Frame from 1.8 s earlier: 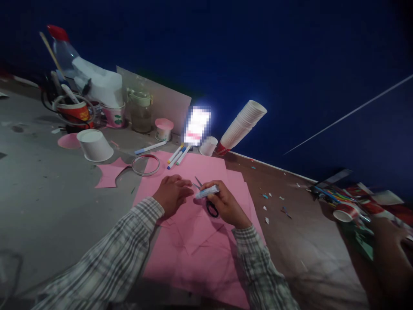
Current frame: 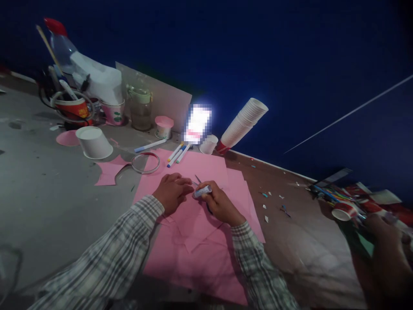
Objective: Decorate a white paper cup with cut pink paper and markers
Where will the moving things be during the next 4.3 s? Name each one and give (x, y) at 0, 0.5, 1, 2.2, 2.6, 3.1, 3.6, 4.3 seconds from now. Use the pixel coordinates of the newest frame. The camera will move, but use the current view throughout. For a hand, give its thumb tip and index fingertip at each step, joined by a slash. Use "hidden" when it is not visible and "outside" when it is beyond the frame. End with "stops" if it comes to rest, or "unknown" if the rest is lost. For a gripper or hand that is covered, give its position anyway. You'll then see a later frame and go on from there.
white glue stick: (203, 191) (203, 192) (208, 190) (211, 186) (199, 186) (199, 189) (200, 191) (225, 181)
left hand: (183, 197)/(195, 191) (184, 197)/(194, 192) (185, 198)/(193, 192) (193, 190)/(200, 180) (200, 184)/(200, 183) (203, 186)/(201, 188) (202, 186)/(200, 188) (192, 198)/(196, 189)
right hand: (203, 194)/(198, 189) (205, 193)/(200, 188) (212, 191)/(209, 185) (214, 190)/(215, 186) (207, 192)/(204, 191) (206, 189)/(200, 198) (206, 187)/(199, 202) (230, 185)/(230, 181)

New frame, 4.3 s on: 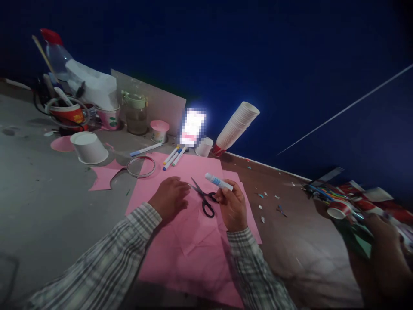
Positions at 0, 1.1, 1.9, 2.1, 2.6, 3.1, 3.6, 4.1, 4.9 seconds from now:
white glue stick: (219, 183) (197, 195) (208, 190) (197, 194) (209, 190) (209, 197) (200, 197) (197, 194) (196, 202)
left hand: (188, 200)/(191, 192) (185, 209)/(190, 197) stops
right hand: (224, 187)/(224, 183) (198, 196)/(196, 190) (212, 189)/(210, 185) (197, 194)/(195, 192) (212, 190)/(209, 186) (211, 196)/(207, 192) (203, 197)/(198, 195) (198, 194)/(194, 191) (199, 202)/(192, 202)

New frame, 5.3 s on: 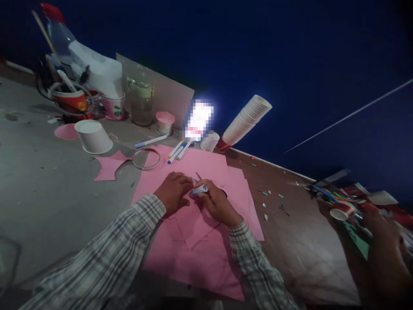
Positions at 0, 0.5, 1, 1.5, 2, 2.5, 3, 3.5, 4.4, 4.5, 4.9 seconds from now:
white glue stick: (200, 190) (233, 181) (227, 176) (241, 156) (233, 153) stops
pink paper circle with a slit: (190, 201) (190, 201) (191, 199) (192, 197) (192, 198) (191, 196) (191, 196) (195, 195) (202, 184) stops
left hand: (189, 203)/(195, 188) (189, 202)/(194, 189) (186, 201)/(193, 188) (187, 200)/(193, 187) (186, 200)/(193, 188) (187, 200)/(194, 184) (180, 196)/(181, 182) (189, 185)/(188, 185) (197, 189)/(187, 192) (198, 188)/(188, 190) (205, 191)/(196, 191)
right hand: (202, 192)/(196, 187) (239, 187)/(239, 180) (228, 180)/(224, 178) (238, 161)/(236, 157) (228, 157)/(229, 156) (225, 178)/(222, 168) (207, 196)/(203, 189) (205, 196)/(207, 203) (216, 189)/(215, 191) (215, 189)/(213, 191) (212, 189)/(211, 193)

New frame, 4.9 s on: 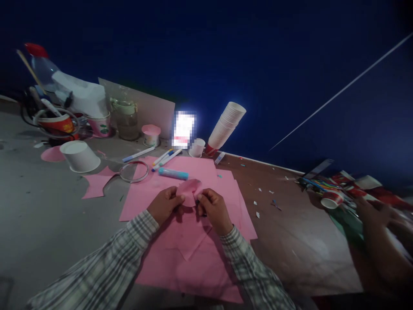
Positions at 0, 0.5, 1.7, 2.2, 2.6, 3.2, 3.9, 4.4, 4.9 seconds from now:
pink paper circle with a slit: (189, 191) (192, 193) (195, 198) (194, 196) (192, 197) (179, 181) (199, 265) (198, 262) (202, 222)
blue glue stick: (174, 174) (174, 174) (174, 174) (174, 174) (174, 174) (174, 174) (174, 174) (151, 173) (212, 175)
left hand: (190, 197)/(183, 198) (194, 199)/(184, 199) (191, 200)/(184, 206) (190, 197)/(192, 193) (193, 199)/(188, 205) (179, 184)/(173, 194) (193, 272)/(183, 267) (191, 266)/(182, 263) (198, 222)/(193, 228)
right hand: (197, 194)/(198, 198) (198, 194)/(200, 200) (201, 192)/(198, 196) (204, 193)/(200, 196) (203, 194)/(198, 196) (219, 185)/(215, 181) (173, 181)/(168, 175) (163, 176)/(159, 170) (215, 180)/(214, 174)

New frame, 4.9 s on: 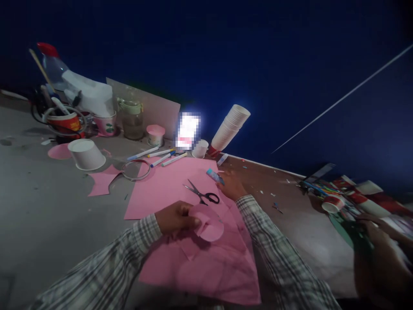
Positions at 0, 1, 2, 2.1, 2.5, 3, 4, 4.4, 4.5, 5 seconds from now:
pink paper circle with a slit: (206, 222) (196, 198) (196, 196) (196, 196) (197, 194) (198, 195) (198, 204) (196, 205) (196, 204) (199, 203)
left hand: (204, 222)/(197, 228) (196, 199)/(186, 207) (194, 194)/(188, 198) (194, 194)/(187, 199) (197, 195)/(192, 197) (193, 196)/(183, 203) (194, 206)/(188, 208) (193, 205)/(188, 207) (193, 204)/(189, 206) (194, 206)/(194, 208)
right hand: (218, 181)/(217, 175) (203, 199)/(203, 207) (205, 198)/(203, 197) (207, 198)/(203, 197) (207, 196)/(204, 197) (208, 196)/(206, 197) (204, 203)/(205, 204) (203, 205)/(201, 190) stops

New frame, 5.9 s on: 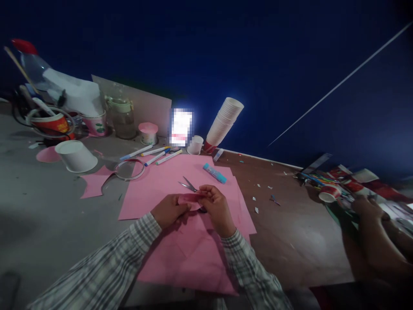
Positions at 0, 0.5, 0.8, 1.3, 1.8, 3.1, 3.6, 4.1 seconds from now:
white glue stick: (218, 155) (218, 155) (218, 155) (218, 155) (218, 155) (221, 153) (238, 161) (262, 173)
pink paper circle with a slit: (191, 200) (192, 197) (191, 198) (189, 197) (191, 196) (188, 195) (185, 195) (188, 190)
left hand: (193, 206)/(195, 209) (191, 201)/(195, 200) (190, 199)/(195, 200) (186, 194)/(190, 195) (186, 194)/(191, 195) (193, 194)/(194, 195) (193, 193)/(194, 195) (189, 189)/(189, 188)
right hand: (198, 197)/(200, 189) (196, 201)/(196, 203) (193, 206)/(196, 211) (188, 203)/(189, 209) (190, 204)/(189, 205) (218, 159)/(220, 158) unknown

